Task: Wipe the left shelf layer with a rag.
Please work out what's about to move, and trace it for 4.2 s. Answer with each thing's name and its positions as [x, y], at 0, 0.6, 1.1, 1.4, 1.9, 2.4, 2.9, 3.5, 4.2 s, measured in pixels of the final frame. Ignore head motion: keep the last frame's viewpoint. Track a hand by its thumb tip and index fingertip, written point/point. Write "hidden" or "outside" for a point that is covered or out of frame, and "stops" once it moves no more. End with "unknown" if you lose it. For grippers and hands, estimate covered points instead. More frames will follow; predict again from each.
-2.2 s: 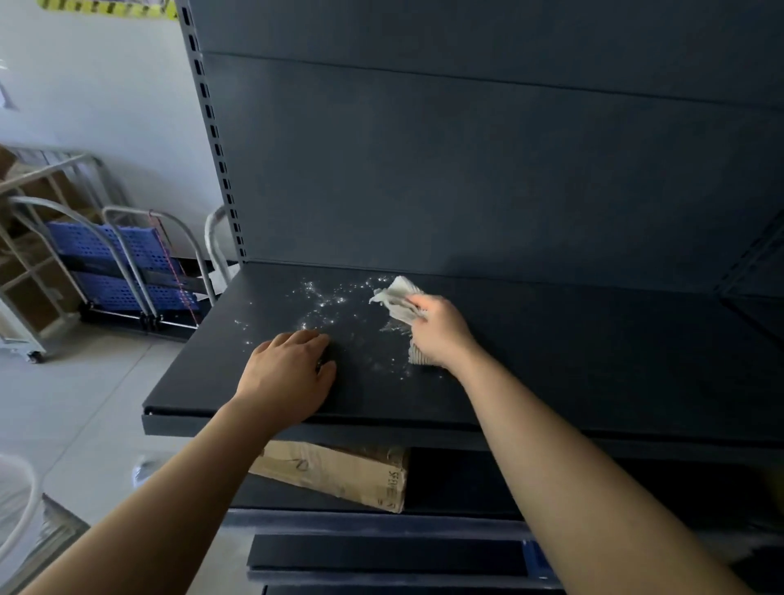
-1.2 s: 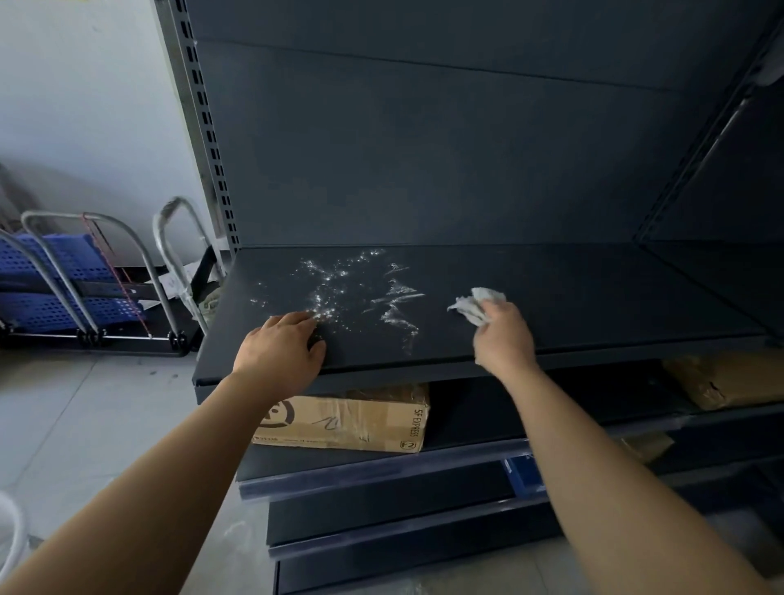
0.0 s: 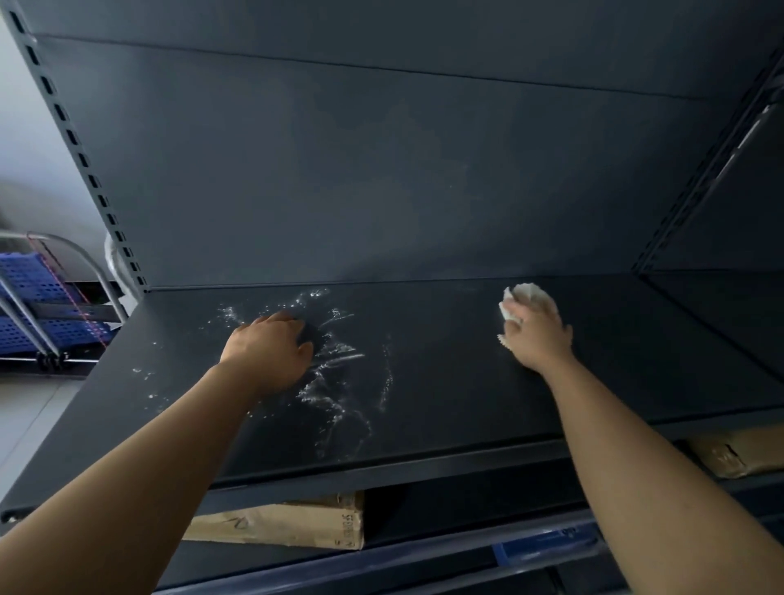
light gray ribbed rag: [527, 303] [429, 280] [462, 293] [318, 326] [426, 353] [233, 394] [423, 328] [381, 297] [243, 293]
left hand: [309, 338]/[304, 323] [307, 334]/[306, 313] [232, 371]/[231, 343] [176, 403]/[177, 370] [140, 428]/[143, 386] [135, 431]/[144, 392] [147, 405]/[148, 405] [132, 403]/[143, 382] [108, 401]/[120, 393]
right hand: [511, 322]/[504, 298] [407, 308]/[412, 283] [451, 319]/[454, 289] [315, 360]/[301, 318] [424, 384]/[420, 344] [255, 412]/[255, 356] [415, 350]/[412, 323] [372, 313]/[384, 296] [268, 300]/[248, 282]

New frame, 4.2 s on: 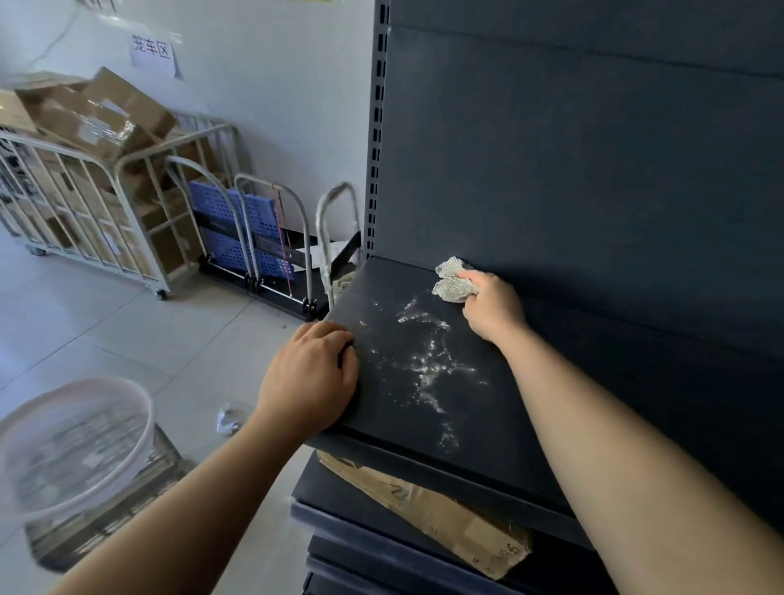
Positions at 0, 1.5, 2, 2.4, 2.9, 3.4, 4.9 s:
light gray ribbed rag: [454, 282] [488, 341] [379, 354] [464, 376] [390, 339] [306, 332] [340, 368]
left hand: [351, 344]/[355, 339] [297, 391]/[302, 387] [278, 427]/[293, 403] [263, 439]/[290, 398] [266, 432]/[294, 392] [272, 441]/[296, 399] [279, 453]/[297, 402]
right hand: [477, 296]/[460, 272] [508, 371]/[497, 330] [401, 383]/[400, 334] [438, 401]/[468, 368] [423, 353]/[390, 317] [336, 349]/[303, 316] [382, 352]/[339, 377]

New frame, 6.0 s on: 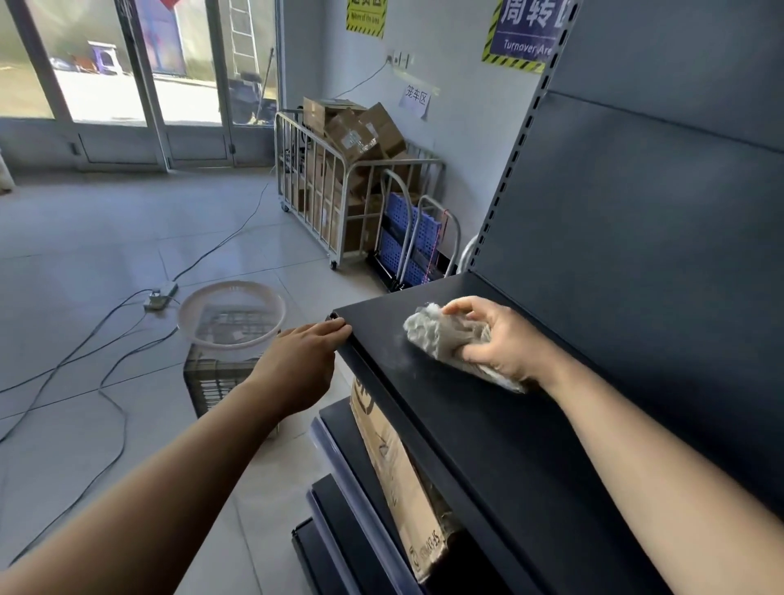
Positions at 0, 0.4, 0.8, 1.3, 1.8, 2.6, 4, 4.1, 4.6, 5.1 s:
light gray ribbed rag: [445, 335] [377, 322] [384, 272] [451, 287] [431, 304] [472, 293] [521, 445] [587, 508] [539, 409] [752, 522]
left hand: [331, 346]/[354, 318] [316, 352]/[343, 319] [309, 347]/[345, 315] [331, 336]/[347, 311] [351, 323]/[363, 320] [344, 315]/[356, 325] [392, 384]/[421, 360] [412, 403]/[441, 377] [447, 423]/[464, 418] [468, 442]/[464, 439]
right hand: [458, 355]/[441, 323] [389, 341]/[378, 320] [385, 277]/[374, 258] [451, 269]/[465, 244] [434, 298]/[442, 284] [455, 299]/[461, 294] [493, 461]/[511, 434] [559, 528]/[573, 495] [532, 432]/[524, 401] [698, 531]/[690, 512]

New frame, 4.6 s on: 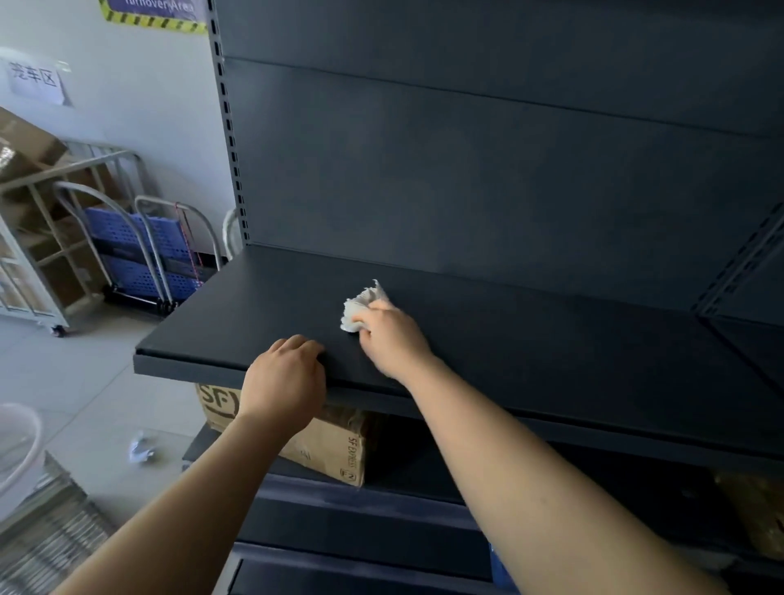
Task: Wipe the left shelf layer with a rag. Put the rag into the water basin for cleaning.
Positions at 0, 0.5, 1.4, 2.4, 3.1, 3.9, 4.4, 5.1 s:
light gray ribbed rag: [364, 308] [481, 296] [749, 383] [397, 330] [255, 381] outside outside outside
left hand: [314, 357]/[323, 348] [336, 358]/[332, 361] [437, 376]/[427, 362] [224, 383]/[217, 357] [218, 410]/[207, 345] outside outside outside
right hand: [369, 325]/[353, 310] [466, 317]/[460, 311] [719, 386]/[709, 381] [371, 350]/[373, 336] [280, 400]/[257, 350] outside outside outside

